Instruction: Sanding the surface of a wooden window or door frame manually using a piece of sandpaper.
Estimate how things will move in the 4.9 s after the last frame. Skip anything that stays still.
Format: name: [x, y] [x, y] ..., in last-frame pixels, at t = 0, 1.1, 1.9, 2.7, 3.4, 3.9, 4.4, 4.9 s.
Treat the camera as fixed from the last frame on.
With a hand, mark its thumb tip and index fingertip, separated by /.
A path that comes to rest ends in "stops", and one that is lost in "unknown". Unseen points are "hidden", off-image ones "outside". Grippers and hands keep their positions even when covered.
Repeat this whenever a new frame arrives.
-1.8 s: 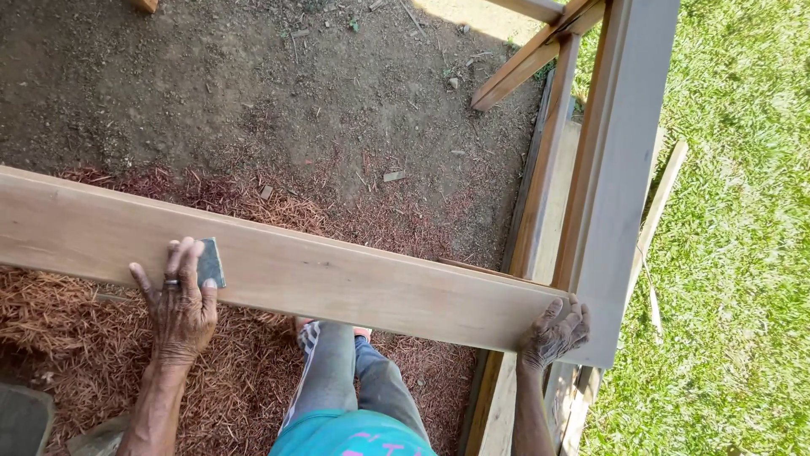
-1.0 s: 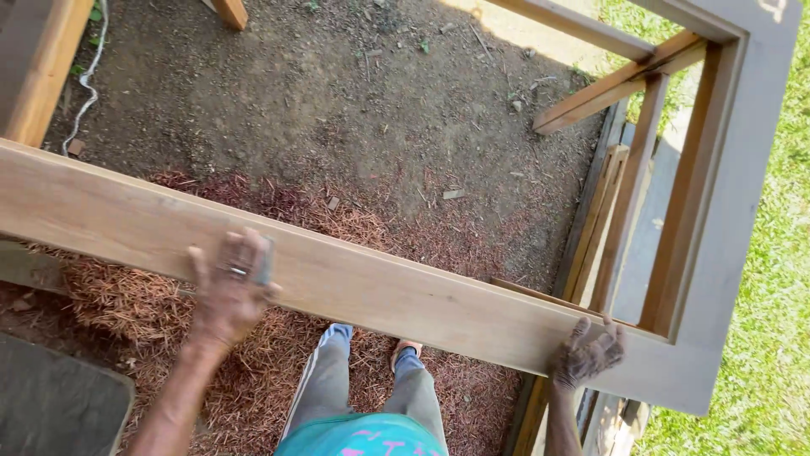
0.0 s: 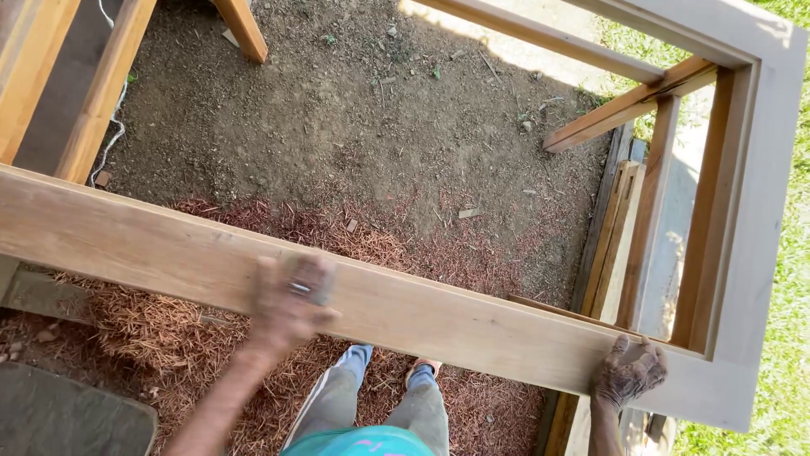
small grey-blue piece of sandpaper: [321, 281] [258, 271] hidden hidden [459, 341] [353, 325] [277, 295] [197, 263]
left hand: [336, 320]/[327, 260] [286, 304]/[270, 240] [448, 380]/[451, 318] [483, 369]/[477, 305] [483, 395]/[471, 335] [378, 372]/[362, 318] [498, 402]/[494, 341] [221, 307]/[205, 248]
right hand: [623, 337]/[642, 341] [625, 335]/[650, 345] [625, 335]/[648, 344] [623, 335]/[641, 340] [623, 338]/[641, 340] [622, 336]/[637, 338] [625, 335]/[643, 337] [471, 305]/[494, 292]

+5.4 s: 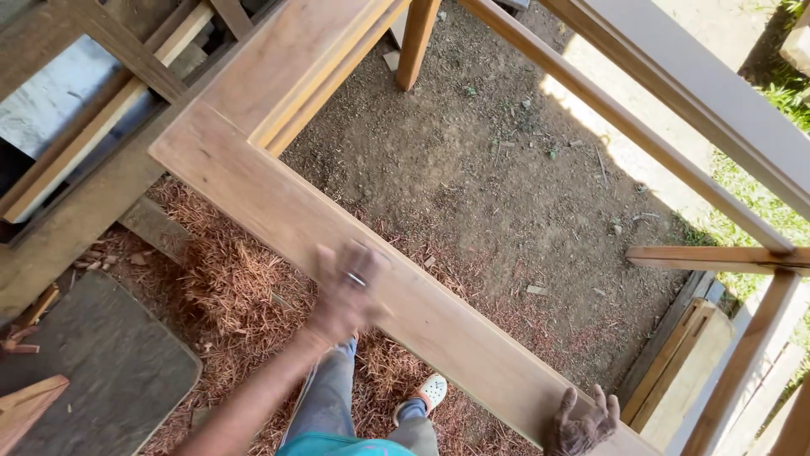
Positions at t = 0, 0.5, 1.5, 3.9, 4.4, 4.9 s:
small grey-blue piece of sandpaper: hidden hidden [338, 229] [172, 148] [228, 99] [215, 110]
left hand: [388, 314]/[385, 256] [376, 310]/[385, 259] [343, 275]/[352, 220] [181, 166]/[163, 122] [233, 113]/[226, 68] [220, 129]/[214, 83]

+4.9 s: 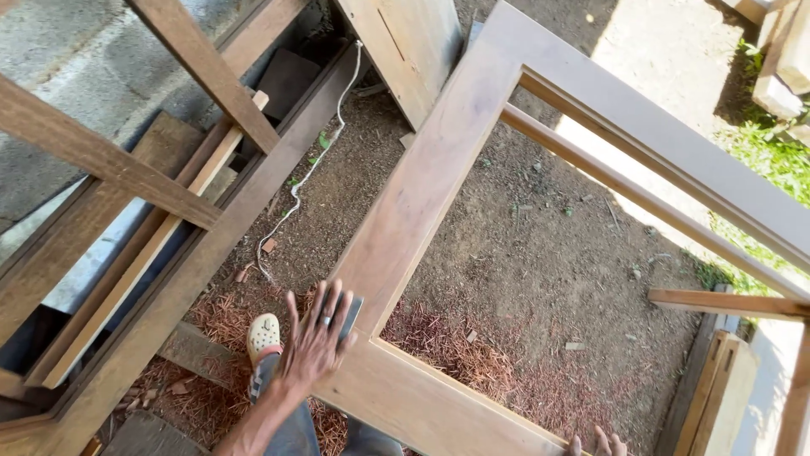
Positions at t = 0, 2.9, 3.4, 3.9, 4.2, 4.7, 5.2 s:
small grey-blue piece of sandpaper: [347, 315] [486, 62] [472, 82] [476, 75] [507, 49] [578, 75] [554, 30]
right hand: [579, 430]/[616, 429] [426, 72]/[482, 58] [411, 94]/[464, 77] [418, 80]/[471, 70] [451, 54]/[502, 44] [549, 53]/[587, 77] [505, 29]/[554, 21]

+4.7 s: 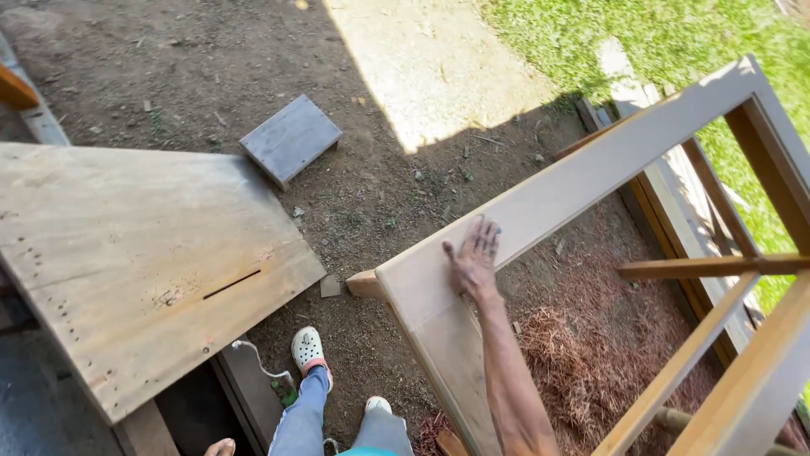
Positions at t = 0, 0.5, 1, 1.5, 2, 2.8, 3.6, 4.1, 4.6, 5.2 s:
small grey-blue piece of sandpaper: [482, 233] [458, 262] [441, 262] [425, 261] [409, 261] [374, 277] [384, 269] hidden hidden [417, 302]
left hand: [245, 422]/[242, 417] [260, 386]/[256, 384] [263, 383]/[259, 381] [256, 380]/[252, 385] [259, 406]/[257, 411] [266, 422]/[265, 425] [261, 433]/[262, 437] [260, 424]/[261, 425] [271, 379]/[266, 380] [282, 360]/[277, 361]
right hand: [443, 241]/[482, 217] [422, 306]/[450, 257] [451, 242]/[492, 211] [465, 240]/[485, 198] [397, 278]/[400, 252] [370, 291]/[364, 283] [379, 290]/[386, 285] [468, 214]/[464, 207] [457, 231]/[452, 211] [407, 329]/[406, 302]

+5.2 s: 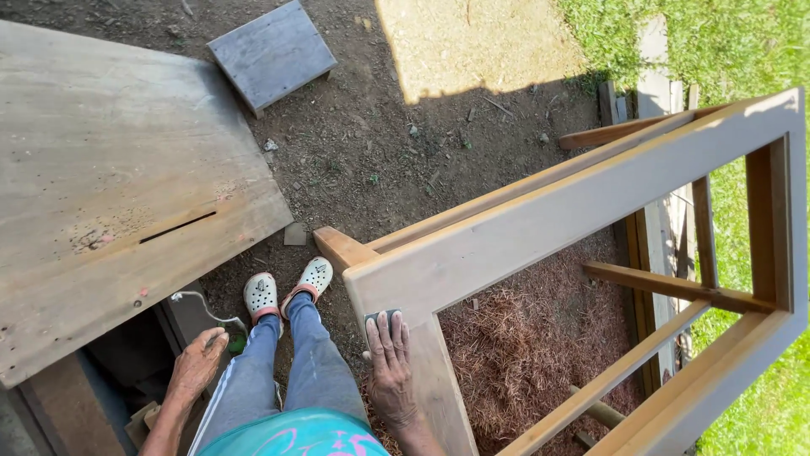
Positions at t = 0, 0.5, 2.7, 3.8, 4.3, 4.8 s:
small grey-blue piece of sandpaper: [385, 322] [531, 225] [410, 277] hidden hidden hidden
right hand: [368, 351]/[372, 320] [520, 230]/[533, 215] [373, 342]/[407, 274] [426, 249]/[452, 218] [379, 264]/[402, 242] [457, 217]/[473, 207]

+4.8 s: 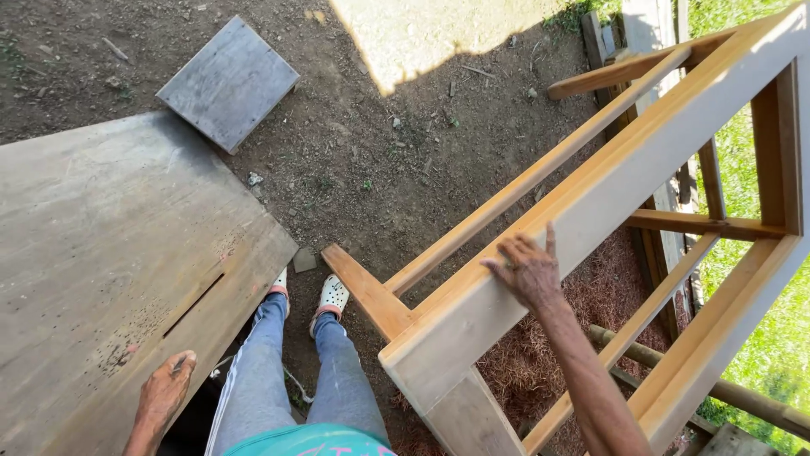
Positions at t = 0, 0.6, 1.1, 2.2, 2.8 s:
left hand: [192, 359]/[188, 357] [210, 358]/[205, 359] [204, 368]/[199, 367] [216, 354]/[212, 354] [216, 357]/[212, 357]
right hand: [480, 268]/[493, 251] [472, 281]/[477, 267] [387, 374]/[395, 345] [460, 299]/[458, 293] [390, 364]/[389, 355]

